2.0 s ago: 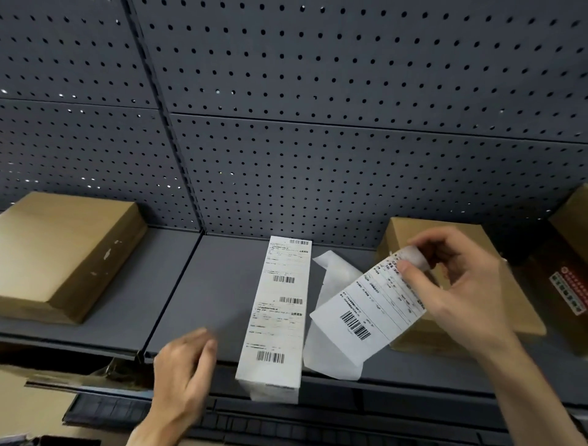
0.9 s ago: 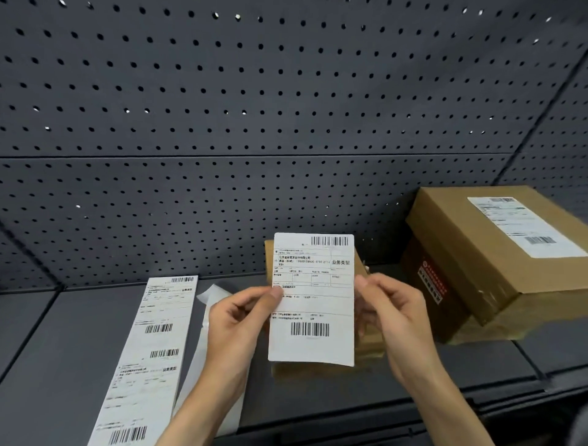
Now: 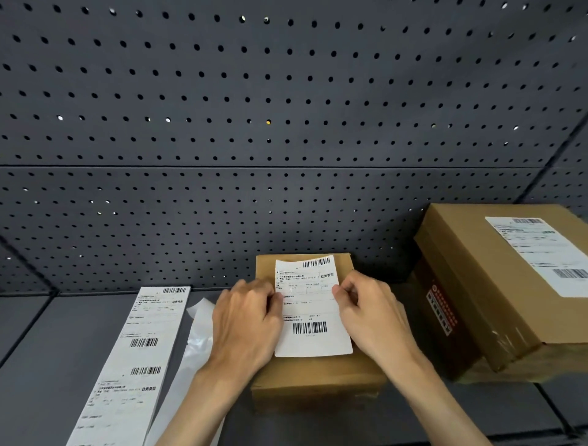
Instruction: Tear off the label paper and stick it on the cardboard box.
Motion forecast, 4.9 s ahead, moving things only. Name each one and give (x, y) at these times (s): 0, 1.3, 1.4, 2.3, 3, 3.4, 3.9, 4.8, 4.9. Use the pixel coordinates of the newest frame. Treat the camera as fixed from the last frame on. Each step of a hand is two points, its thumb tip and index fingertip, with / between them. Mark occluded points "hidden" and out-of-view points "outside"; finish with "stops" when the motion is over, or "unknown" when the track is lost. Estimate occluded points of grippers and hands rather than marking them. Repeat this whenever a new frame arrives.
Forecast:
white shipping label: (311, 306) (311, 311) (312, 311) (309, 309) (306, 305) (307, 308) (385, 292) stops
small cardboard box: (314, 329) (314, 329) (314, 329) (314, 329) (314, 329) (314, 329) (314, 329) (375, 315) (382, 316)
left hand: (275, 288)/(271, 307) (288, 282)/(298, 257) (276, 278)/(285, 254) (287, 319)/(298, 297) (290, 358)/(303, 326) (295, 382)/(296, 346) (262, 359)/(246, 316) (379, 354)/(332, 313) (386, 355)/(340, 313)
right hand: (335, 284)/(341, 298) (319, 286)/(306, 266) (326, 285)/(317, 264) (334, 317)/(324, 294) (317, 376)/(307, 334) (323, 386)/(320, 347) (353, 355)/(373, 309) (407, 354)/(417, 334) (426, 355)/(426, 331)

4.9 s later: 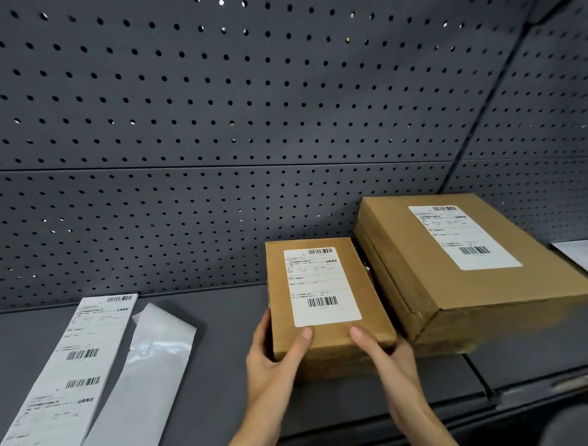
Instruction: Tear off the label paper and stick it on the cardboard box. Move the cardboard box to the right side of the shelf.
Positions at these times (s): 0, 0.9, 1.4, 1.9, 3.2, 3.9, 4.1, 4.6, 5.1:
small cardboard box: (326, 305) (340, 300) (351, 297) stops
wide flat cardboard box: hidden hidden outside outside outside outside outside (2, 358) (130, 351)
left hand: (315, 336)/(279, 304) (330, 330)/(286, 301) (170, 376)/(169, 345) outside outside outside outside outside (83, 420)/(71, 373)
right hand: (349, 332)/(359, 314) (366, 328)/(378, 314) (294, 406)/(317, 384) outside/(25, 379) outside outside outside/(13, 368) (52, 395)/(149, 346) (157, 402)/(232, 351)

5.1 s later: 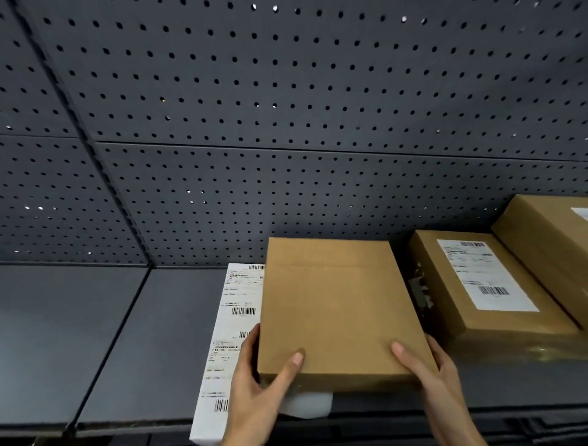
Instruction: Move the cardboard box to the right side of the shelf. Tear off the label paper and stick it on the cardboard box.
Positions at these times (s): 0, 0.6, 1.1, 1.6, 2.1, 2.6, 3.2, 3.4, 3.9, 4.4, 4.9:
wide flat cardboard box: (338, 313) (349, 318) (344, 319) stops
white shipping label: hidden hidden hidden hidden outside (201, 371) (219, 334) (216, 332) (222, 334) (227, 350) (302, 278)
strip of shipping labels: (230, 342) (230, 342) (230, 342) (236, 347) (227, 362) outside (206, 417) (205, 418) (200, 377) (201, 387) (217, 367)
left hand: (304, 364)/(273, 324) (314, 361)/(279, 327) (200, 382)/(185, 410) outside outside (174, 348)/(181, 371) (198, 408)/(200, 382) (191, 404)/(203, 373) (194, 403)/(206, 389) (149, 426)/(160, 412) (132, 428)/(126, 429)
right hand: (401, 357)/(403, 326) (395, 349)/(419, 321) (274, 418)/(275, 401) (239, 441)/(228, 428) (228, 392)/(223, 384) (201, 423)/(222, 382) (208, 386)/(214, 364) (194, 392)/(198, 363) (200, 382)/(205, 371) (250, 312)/(238, 322) (338, 247)/(330, 250)

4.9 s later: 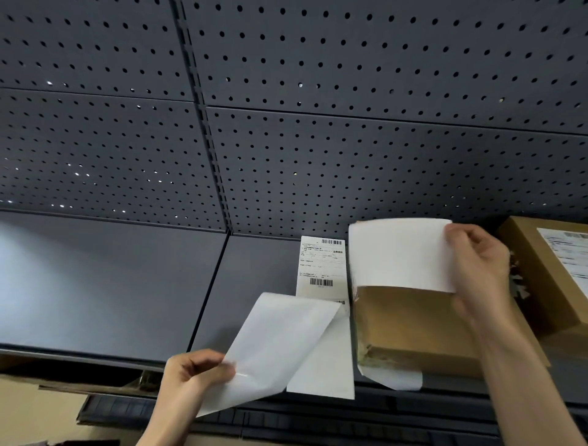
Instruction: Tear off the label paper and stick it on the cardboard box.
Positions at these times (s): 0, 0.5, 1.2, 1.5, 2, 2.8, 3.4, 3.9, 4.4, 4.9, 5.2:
white shipping label: (401, 255) (416, 252) (396, 271) (419, 285) (466, 281) (476, 277) (464, 276) (466, 275) (462, 273) (471, 268) (469, 273)
strip of shipping labels: (308, 331) (327, 312) stops
left hand: (244, 375)/(238, 374) (242, 314)/(238, 343) (356, 259)/(353, 269) (380, 271)/(379, 278) (413, 266)/(416, 281) (407, 263)/(405, 279) (406, 262)/(403, 275) (412, 268)/(404, 271) (418, 266)/(413, 234) (439, 344)/(430, 306) (429, 361)/(419, 315)
right hand: (448, 226)/(437, 229) (443, 221)/(434, 225) (361, 326)/(368, 299) (431, 284)/(428, 285) (463, 283)/(458, 285) (469, 270)/(471, 284) (462, 274)/(462, 279) (462, 269)/(462, 261) (449, 268)/(439, 242) (462, 349)/(443, 310) (461, 357)/(446, 310)

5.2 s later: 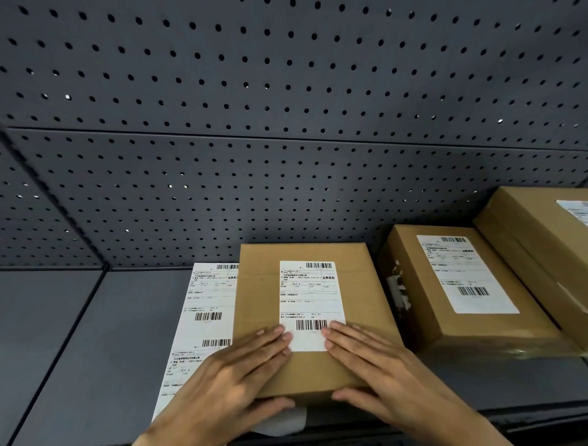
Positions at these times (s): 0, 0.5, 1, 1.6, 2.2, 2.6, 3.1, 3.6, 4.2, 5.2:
wide flat cardboard box: (314, 320) (314, 320) (314, 320) (314, 320) (316, 319) (314, 317) (382, 288) (496, 285) (501, 287) (523, 281)
white shipping label: (311, 304) (309, 300) (306, 299) (306, 300) (348, 231) stops
left hand: (294, 403)/(291, 348) (311, 349)/(308, 303) (296, 341)/(291, 302) (295, 325)/(284, 276) (251, 347)/(240, 318) (253, 354)/(231, 318) (330, 350)/(292, 279) (485, 336)/(392, 282) (469, 320)/(422, 297) (461, 291)/(407, 260)
right hand: (332, 390)/(324, 336) (319, 360)/(311, 313) (334, 345)/(325, 300) (326, 331)/(329, 279) (368, 346)/(380, 334) (372, 362)/(382, 331) (483, 326)/(488, 311) outside/(572, 298) (578, 305)/(562, 289) outside

